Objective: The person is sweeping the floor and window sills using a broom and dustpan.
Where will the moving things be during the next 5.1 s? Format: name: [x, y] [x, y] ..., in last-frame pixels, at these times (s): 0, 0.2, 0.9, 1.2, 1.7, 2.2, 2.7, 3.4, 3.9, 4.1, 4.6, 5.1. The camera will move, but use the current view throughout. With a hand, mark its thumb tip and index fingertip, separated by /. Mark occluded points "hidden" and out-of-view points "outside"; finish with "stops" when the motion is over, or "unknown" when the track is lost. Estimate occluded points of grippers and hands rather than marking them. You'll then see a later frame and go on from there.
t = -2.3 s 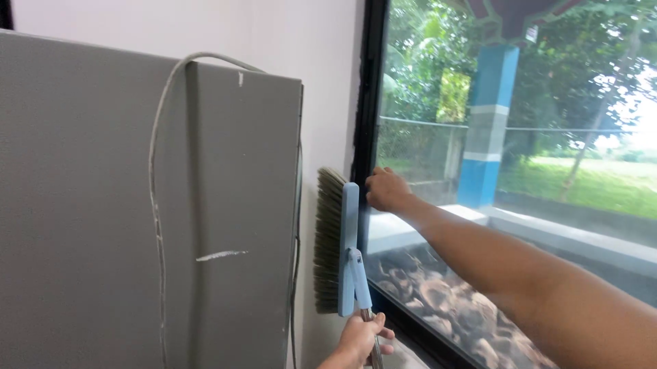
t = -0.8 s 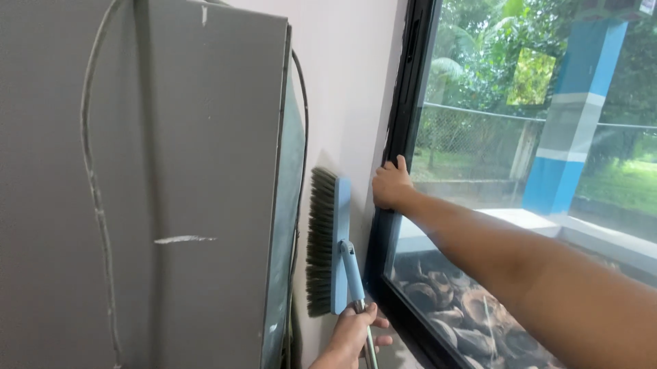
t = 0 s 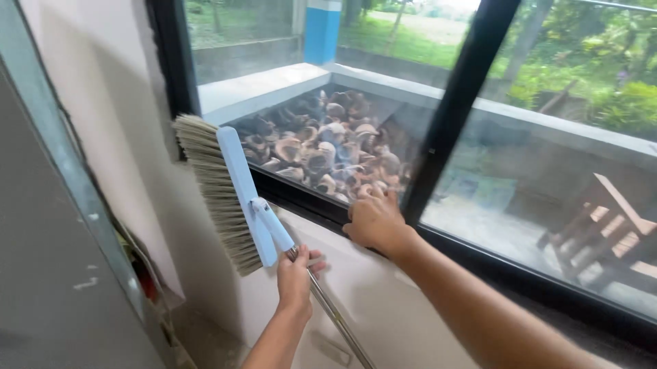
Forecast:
blue broom with metal handle: [282, 241] [296, 249] [289, 289] [305, 279] [311, 269] [312, 267] [313, 261] [349, 254] [389, 253] [404, 279] [390, 272] [427, 304]
black-framed sliding window pane: [318, 82] [310, 97] [361, 100] [426, 115] [543, 150] [517, 147] [551, 160] [597, 187] stops
left hand: [303, 245]/[308, 248] [315, 256]/[320, 259] [314, 293]/[318, 294] [324, 282]/[328, 284] [331, 275]/[335, 278] [334, 269]/[339, 272] [333, 264]/[336, 266] [358, 252]/[367, 257] [405, 254]/[412, 271] [417, 287]/[425, 308] [378, 309]/[392, 339] [387, 315]/[396, 346]
right hand: [346, 232]/[352, 225] [366, 236]/[368, 225] [406, 235]/[401, 227] [465, 285]/[467, 258] outside outside outside [422, 364]/[416, 320] outside outside outside outside

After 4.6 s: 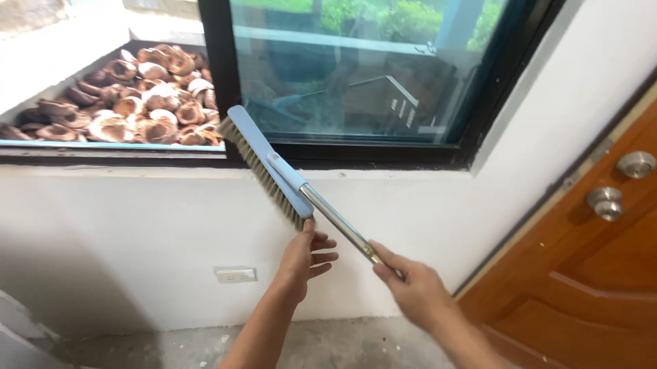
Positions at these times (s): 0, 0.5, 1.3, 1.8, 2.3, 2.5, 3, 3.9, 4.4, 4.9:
blue broom with metal handle: [305, 189] [342, 198] [305, 167] [334, 186] [274, 175] [296, 171] [263, 148] [162, 118] [158, 140] [174, 156]
left hand: [308, 222]/[327, 239] [316, 223]/[332, 241] [299, 205]/[317, 219] [276, 232]/[294, 245] [262, 242]/[284, 255] [254, 244]/[275, 257] [209, 245]/[236, 254] [162, 229]/[195, 233] [159, 221]/[190, 224] [162, 212]/[191, 215]
right hand: [376, 269]/[374, 251] [409, 274]/[404, 267] [367, 231]/[365, 219] [388, 257]/[388, 249] [332, 241]/[325, 225] [341, 230]/[342, 217] [314, 190]/[311, 165] [228, 168]/[227, 150] [217, 149]/[208, 134] [221, 160]/[211, 150]

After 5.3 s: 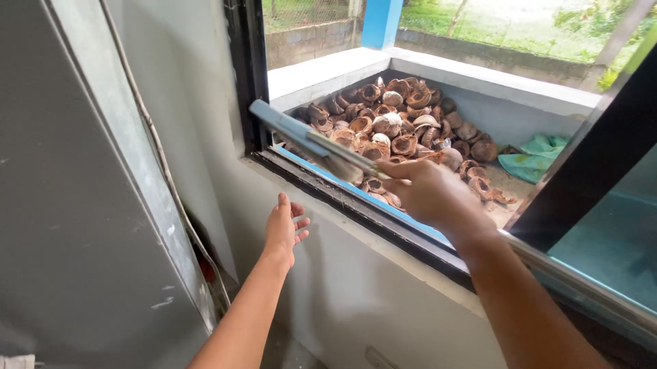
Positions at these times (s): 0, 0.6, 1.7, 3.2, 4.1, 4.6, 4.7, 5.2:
blue broom with metal handle: [334, 150] [330, 50] [348, 72] [309, 46] outside outside [369, 26] outside
left hand: [282, 195]/[301, 208] [279, 192]/[298, 205] [278, 187]/[298, 200] [323, 149]/[324, 147] [287, 193]/[296, 203] [290, 192]/[301, 203] [290, 191]/[300, 203] [295, 198]/[306, 209]
right hand: [385, 185]/[380, 171] [369, 124]/[370, 98] [378, 148]/[382, 125] [308, 198]/[315, 172] outside outside outside outside

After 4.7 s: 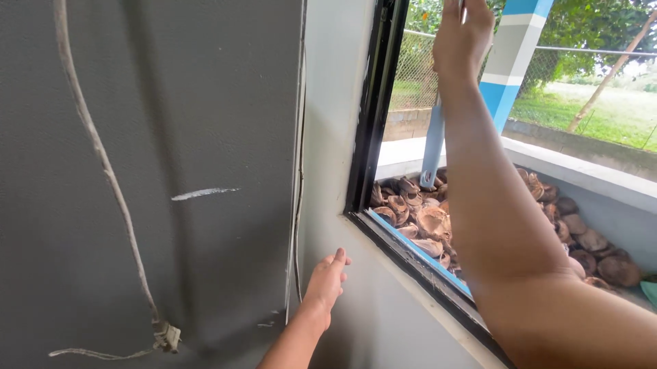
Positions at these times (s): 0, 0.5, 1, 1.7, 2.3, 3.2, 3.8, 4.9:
blue broom with metal handle: [437, 118] [465, 44] [491, 48] [464, 140] [381, 218] [383, 247] [412, 245] [475, 257]
left hand: [341, 251]/[350, 265] [343, 259]/[354, 273] [345, 259]/[356, 274] [345, 261]/[358, 277] [362, 266]/[374, 276] [395, 279]/[402, 288] [409, 222]/[398, 225] [430, 227]/[427, 222]
right hand: [452, 0]/outside [454, 61]/[482, 28] [483, 69]/[506, 39] [465, 30]/[475, 11] outside [409, 334]/[417, 310] [445, 284]/[453, 269] [413, 223]/[426, 214]

